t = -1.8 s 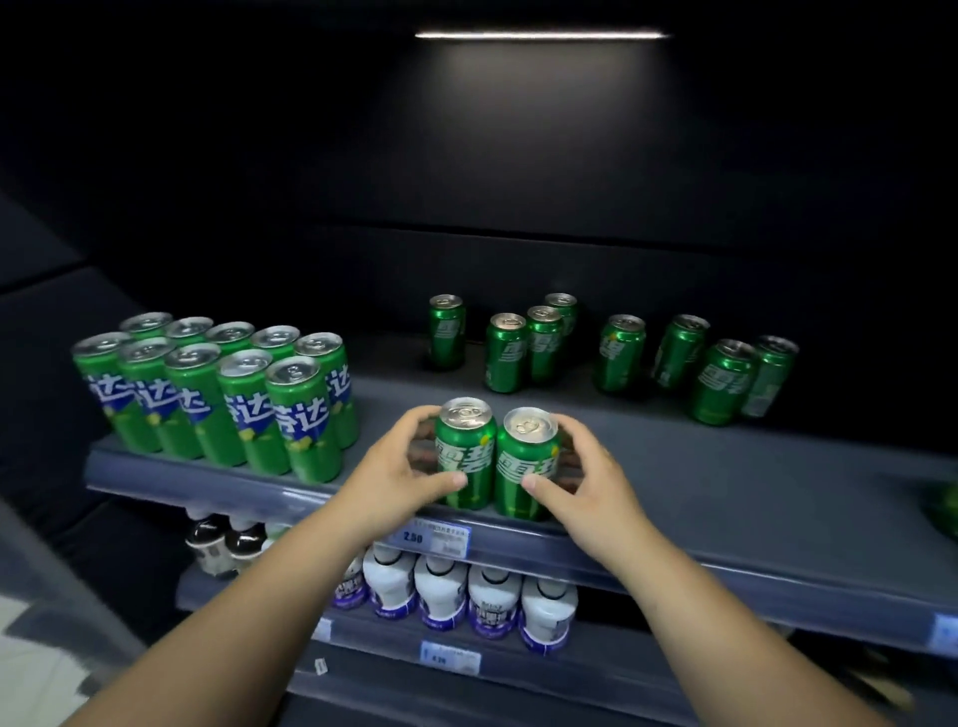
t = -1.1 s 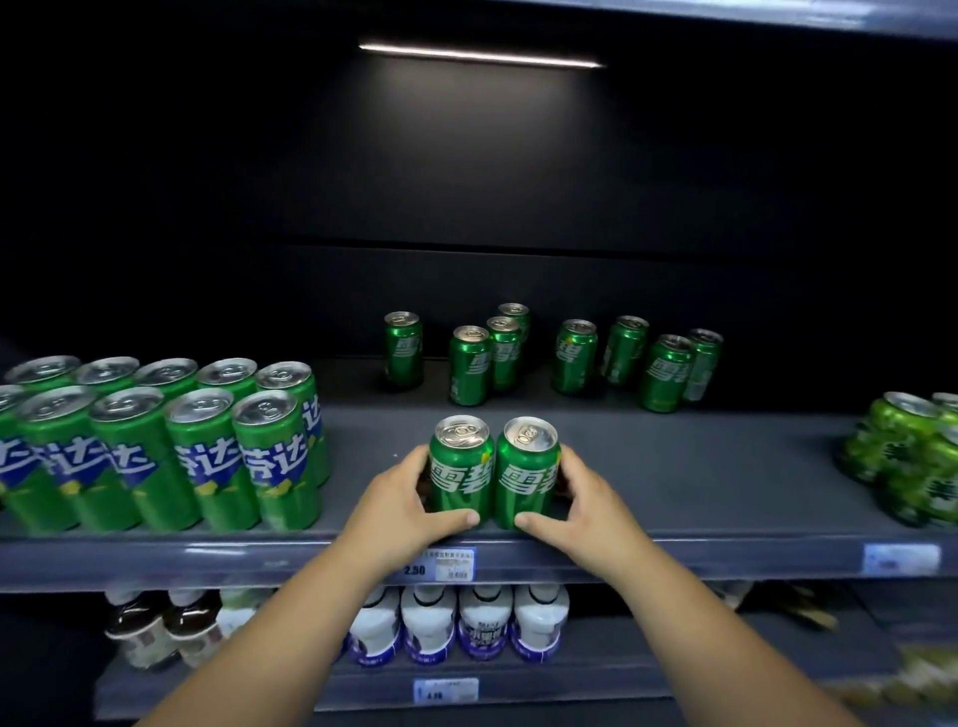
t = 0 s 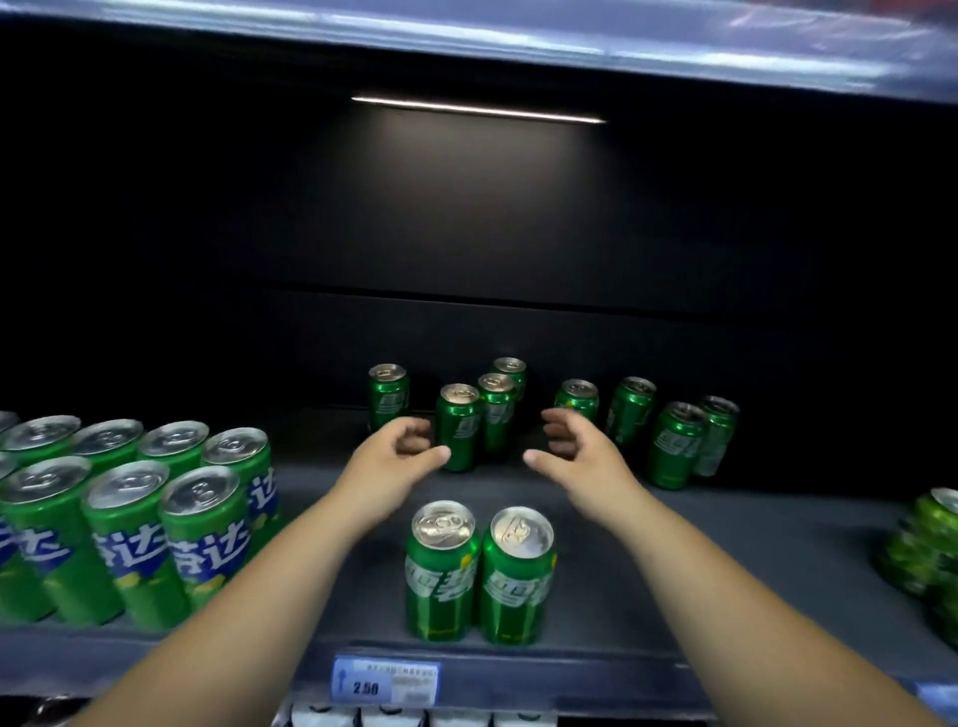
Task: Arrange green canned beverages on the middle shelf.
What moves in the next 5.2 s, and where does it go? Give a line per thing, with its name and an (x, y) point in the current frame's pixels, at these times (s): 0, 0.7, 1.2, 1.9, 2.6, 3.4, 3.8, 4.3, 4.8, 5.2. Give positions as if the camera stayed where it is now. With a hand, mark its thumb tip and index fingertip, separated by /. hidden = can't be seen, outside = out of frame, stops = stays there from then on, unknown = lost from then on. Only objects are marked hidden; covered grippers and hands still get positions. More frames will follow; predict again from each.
green Sprite can: (458, 426) (452, 429) (459, 479) (452, 486) stops
green Sprite can: (495, 411) (495, 414) (518, 480) (513, 487) stops
green Sprite can: (388, 397) (388, 397) (388, 397) (388, 397) (388, 397) (385, 402) (396, 417) (466, 375) (653, 462) (629, 574)
green Sprite can: (510, 382) (510, 382) (510, 382) (510, 382) (510, 382) (505, 394) (487, 406) (544, 388) (735, 493) (715, 576)
left hand: (448, 451)/(434, 427) (462, 436)/(442, 405) (452, 507)/(454, 456) (432, 497)/(468, 470) (447, 438)/(439, 426) (401, 404)/(372, 377) (411, 415)/(382, 386) (478, 382)/(456, 331) (690, 476)/(668, 403) (668, 596)/(663, 517)
right hand: (524, 455)/(536, 414) (492, 423)/(501, 393) (528, 510)/(528, 458) (513, 484)/(512, 460) (510, 441)/(512, 419) (495, 394)/(518, 370) (475, 407)/(490, 380) (533, 390)/(553, 350) (728, 498)/(752, 437) (729, 590)/(733, 523)

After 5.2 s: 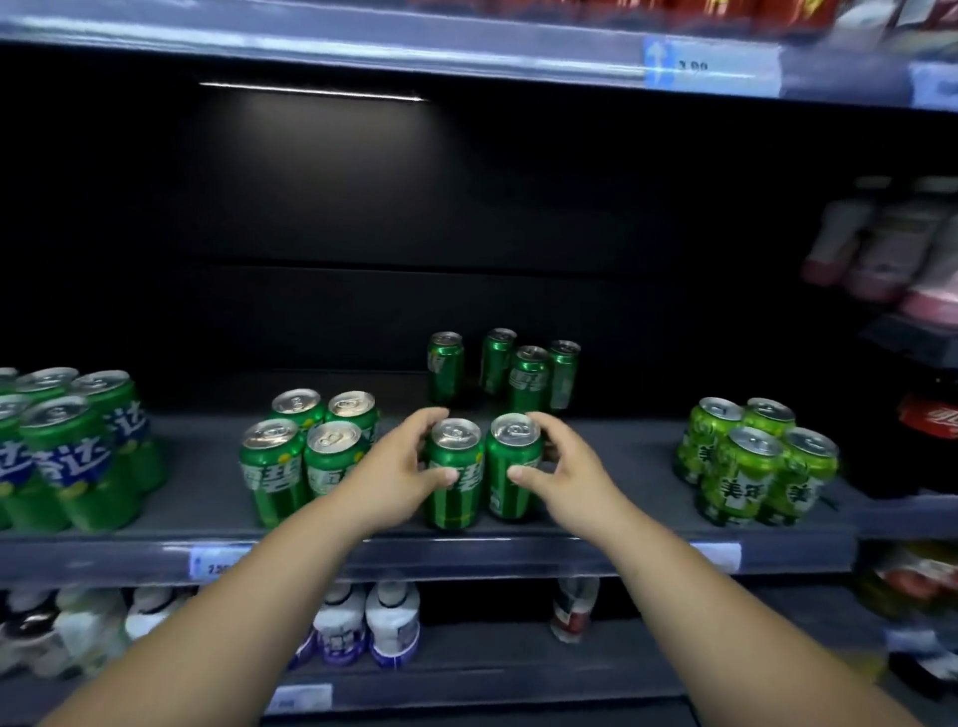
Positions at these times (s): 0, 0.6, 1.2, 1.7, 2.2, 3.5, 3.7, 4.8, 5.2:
green Sprite can: (454, 474) (425, 477) (405, 475) (404, 476) (405, 478) (398, 483) stops
green Sprite can: (513, 468) (480, 472) (462, 472) stops
green Sprite can: (445, 367) (445, 367) (445, 367) (445, 367) (445, 367) (445, 367) (450, 361) (425, 410) (414, 411)
green Sprite can: (498, 361) (498, 361) (498, 361) (498, 361) (498, 361) (498, 361) (500, 357) (464, 412) (469, 414)
left hand: (452, 475)/(454, 417) (436, 476)/(429, 427) (411, 463)/(416, 427) (405, 461)/(420, 417) (407, 464)/(419, 419) (434, 355)/(440, 335) (444, 357)/(462, 326) (433, 424)/(434, 388) (416, 415)/(432, 385)
right hand: (505, 470)/(513, 420) (476, 475)/(483, 426) (448, 482)/(465, 431) (449, 484)/(459, 418) (455, 495)/(465, 430) (498, 346)/(501, 323) (499, 350)/(499, 321) (442, 421)/(459, 378) (469, 416)/(461, 390)

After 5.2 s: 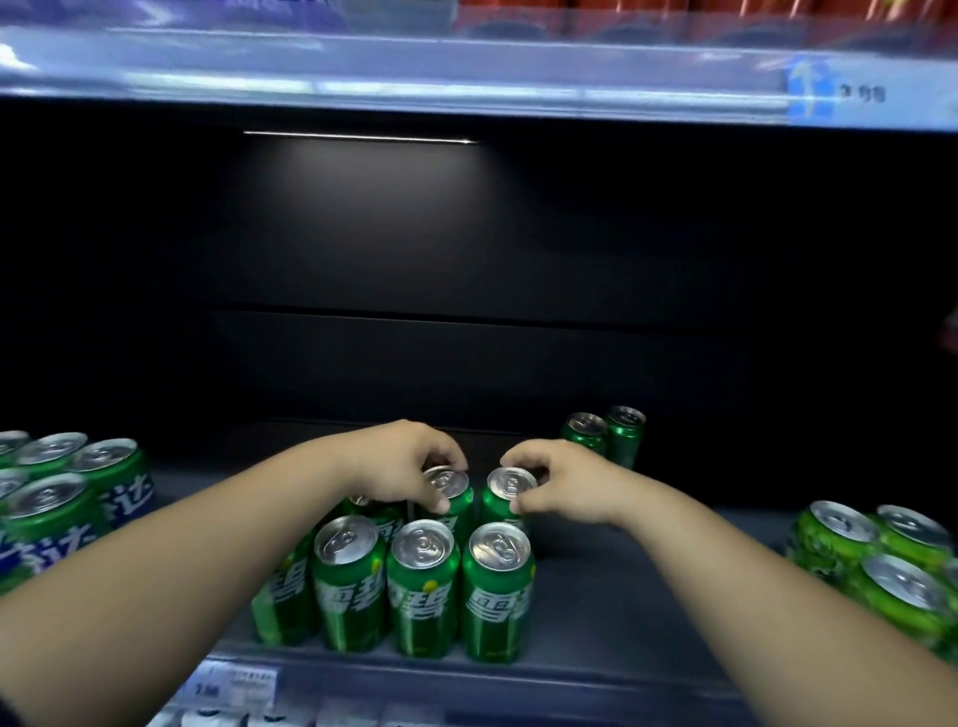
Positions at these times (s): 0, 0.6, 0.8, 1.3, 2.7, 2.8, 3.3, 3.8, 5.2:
green Sprite can: (509, 498) (499, 502) (499, 503) (497, 506) (488, 532) (488, 532) (488, 532) hidden hidden
green Sprite can: (585, 433) (585, 433) (585, 433) (585, 433) (590, 449) (593, 452) (572, 518) (571, 560) (577, 523)
green Sprite can: (624, 435) (624, 435) (624, 435) (624, 435) (624, 444) (626, 445) (623, 506) (634, 609) (571, 605)
left hand: (446, 510)/(468, 470) (462, 498)/(462, 485) (465, 502)/(460, 488) (461, 508)/(456, 489) (591, 452)/(601, 416) (594, 451)/(600, 417) (580, 507)/(571, 457) (576, 548)/(583, 484) (572, 495)/(581, 480)
right hand: (510, 512)/(501, 475) (493, 521)/(495, 490) (492, 520)/(496, 491) (479, 517)/(492, 489) (616, 441)/(640, 396) (622, 434)/(634, 402) (609, 500)/(628, 449) (608, 626)/(633, 548) (551, 646)/(583, 573)

